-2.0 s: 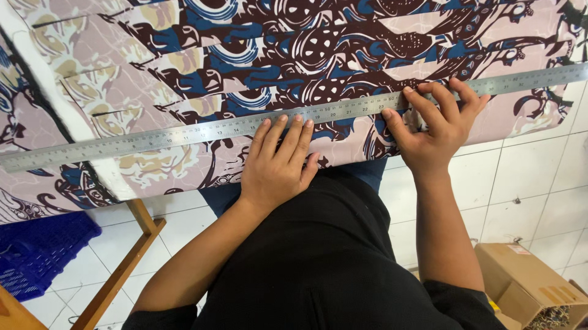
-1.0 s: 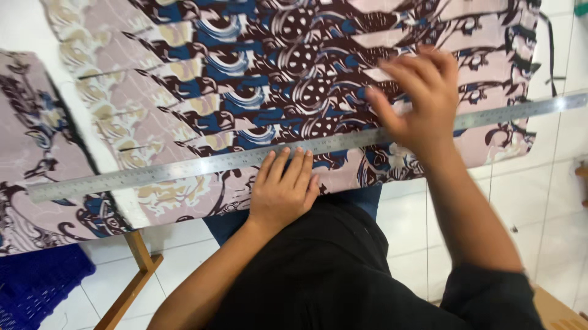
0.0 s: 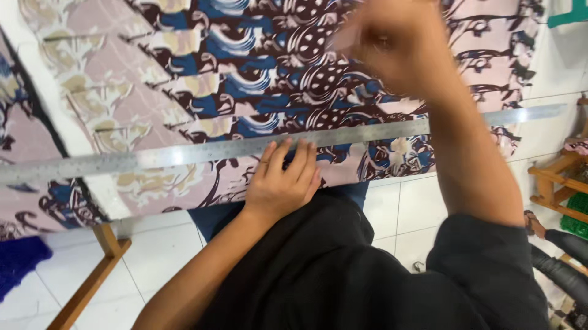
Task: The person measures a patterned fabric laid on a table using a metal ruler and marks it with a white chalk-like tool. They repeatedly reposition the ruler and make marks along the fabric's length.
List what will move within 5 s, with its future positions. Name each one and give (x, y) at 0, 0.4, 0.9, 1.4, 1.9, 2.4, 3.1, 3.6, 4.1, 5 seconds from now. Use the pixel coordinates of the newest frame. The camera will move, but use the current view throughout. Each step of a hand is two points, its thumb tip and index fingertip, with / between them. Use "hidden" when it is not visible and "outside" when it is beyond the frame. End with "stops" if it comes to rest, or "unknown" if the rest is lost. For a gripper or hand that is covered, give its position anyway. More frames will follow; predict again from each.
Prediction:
long metal ruler: (317, 138) (319, 135) (315, 133) (267, 133) (184, 133) (220, 143) (285, 138) (314, 136) (305, 137) (320, 131)
white tailor's chalk: hidden (322, 122) (314, 127) (244, 133) (149, 140) (35, 135) (284, 133) (345, 127) (439, 120) (444, 127)
left hand: (317, 170)/(310, 144) (313, 169)/(308, 142) (310, 167)/(306, 140) (305, 170)/(302, 149) (294, 175)/(292, 154) (291, 178)/(286, 150) (304, 174)/(298, 144) (298, 174)/(293, 145) (300, 174)/(293, 146) (295, 177)/(289, 147)
right hand: (327, 70)/(336, 63) (325, 125)/(324, 115) (321, 129)/(315, 121) (257, 136)/(247, 128) (158, 144)/(144, 137) (53, 139)/(37, 129) (291, 136)/(288, 128) (355, 129)/(353, 122) (453, 117)/(452, 117) unknown

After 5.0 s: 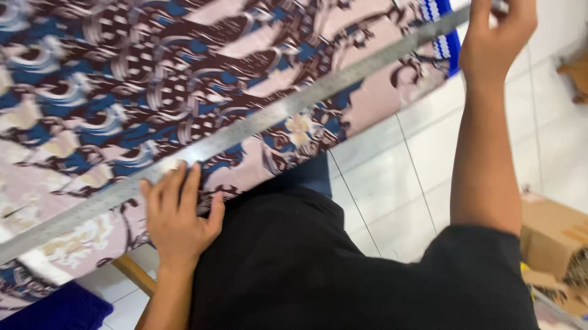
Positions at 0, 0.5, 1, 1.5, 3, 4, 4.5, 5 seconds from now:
long metal ruler: (225, 138) (218, 146) (207, 150) (207, 158) (209, 157) (216, 167) stops
white tailor's chalk: (348, 87) (351, 91) (344, 102) (354, 115) (333, 108) (352, 127) (358, 119) (350, 128)
left hand: (216, 192)/(195, 168) (115, 222)/(93, 215) (105, 222)/(77, 213) (107, 224)/(73, 216) (113, 238)/(83, 236) (109, 239)/(84, 232) (104, 244)/(80, 238) (110, 242)/(91, 234)

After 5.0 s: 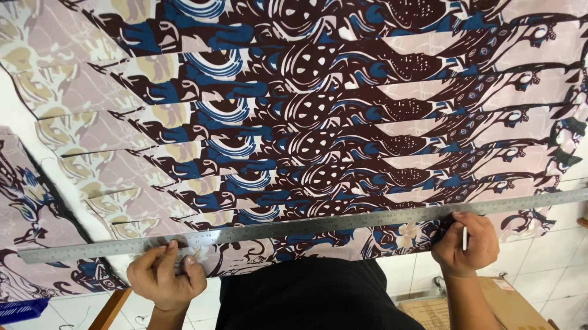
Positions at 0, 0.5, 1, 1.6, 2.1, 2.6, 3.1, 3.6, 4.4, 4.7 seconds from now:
long metal ruler: (322, 224) (324, 225) (328, 225) (324, 225) (332, 216) (333, 214) (333, 212) (337, 218) (338, 213) (339, 212)
white tailor's chalk: (465, 238) (467, 237) (468, 237) (464, 235) (478, 227) (484, 221) (471, 229) (471, 236) (469, 228) (459, 232)
right hand: (461, 218)/(460, 215) (463, 218)/(463, 215) (463, 216)/(466, 215) (462, 215)/(462, 214) (471, 210)/(467, 206) (480, 207)/(475, 200) (466, 216)/(461, 208) (464, 224)/(459, 207) (460, 218)/(454, 208) (454, 220)/(447, 210)

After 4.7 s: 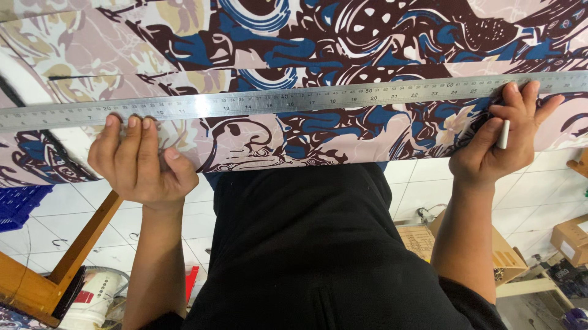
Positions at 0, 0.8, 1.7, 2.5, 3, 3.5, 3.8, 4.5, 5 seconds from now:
long metal ruler: (367, 94) (375, 90) (374, 90) (383, 85) (361, 92) (359, 92) (361, 91) (357, 92) (366, 87)
white tailor's chalk: (503, 134) (503, 136) (489, 130) (494, 127) (498, 132) (502, 128) (504, 131) (504, 128) (506, 126)
right hand: (503, 117)/(492, 109) (501, 118)/(491, 109) (490, 109)/(483, 106) (495, 108)/(487, 101) (494, 116)/(487, 106) (496, 112)/(490, 98) (498, 116)/(492, 100) (498, 111)/(489, 96) (500, 108)/(493, 98)

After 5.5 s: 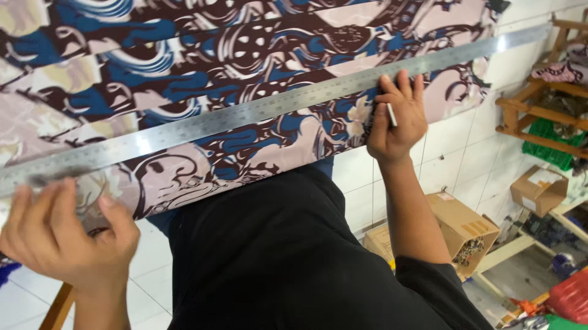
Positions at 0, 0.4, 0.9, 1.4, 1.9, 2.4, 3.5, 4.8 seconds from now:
long metal ruler: (280, 104) (284, 100) (269, 104) (252, 107) (246, 108) (279, 103) (279, 105) (171, 124)
white tailor's chalk: (391, 115) (387, 111) (355, 112) (222, 109) (219, 110) (352, 78) (538, 25) (145, 136)
left hand: (106, 207)/(81, 190) (265, 165)/(248, 132) (268, 155)/(252, 121) (266, 159)/(249, 124) (264, 156)/(248, 124) (266, 154)/(251, 122) (270, 152)/(255, 124) (255, 166)/(240, 135)
right hand: (384, 102)/(379, 98) (382, 101)/(377, 97) (338, 105)/(336, 83) (232, 111)/(225, 100) (239, 109)/(226, 102) (370, 75)/(362, 75) (521, 39)/(527, 31) (154, 137)/(140, 132)

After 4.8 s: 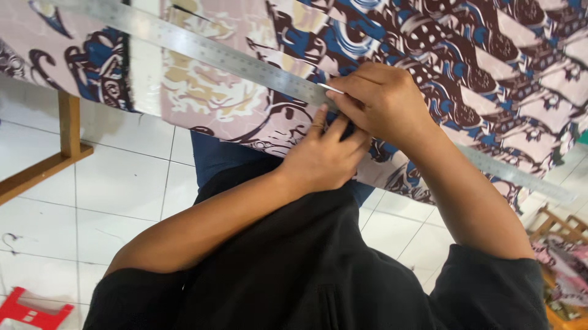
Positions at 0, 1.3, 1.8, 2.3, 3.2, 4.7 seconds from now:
long metal ruler: (322, 97) (320, 96) (367, 115) (368, 134) (375, 147) (390, 114)
white tailor's chalk: (331, 89) outside (448, 120) (459, 149) (461, 165) (508, 166)
left hand: (357, 162)/(365, 133) (332, 153)/(343, 132) (227, 79)/(228, 61) (223, 101)/(230, 101) (200, 103)/(202, 98) (247, 88)/(243, 59)
right hand: (333, 94)/(334, 84) outside (422, 140)/(438, 115) (433, 154)/(446, 142) (420, 167)/(458, 155) (455, 170)/(498, 160)

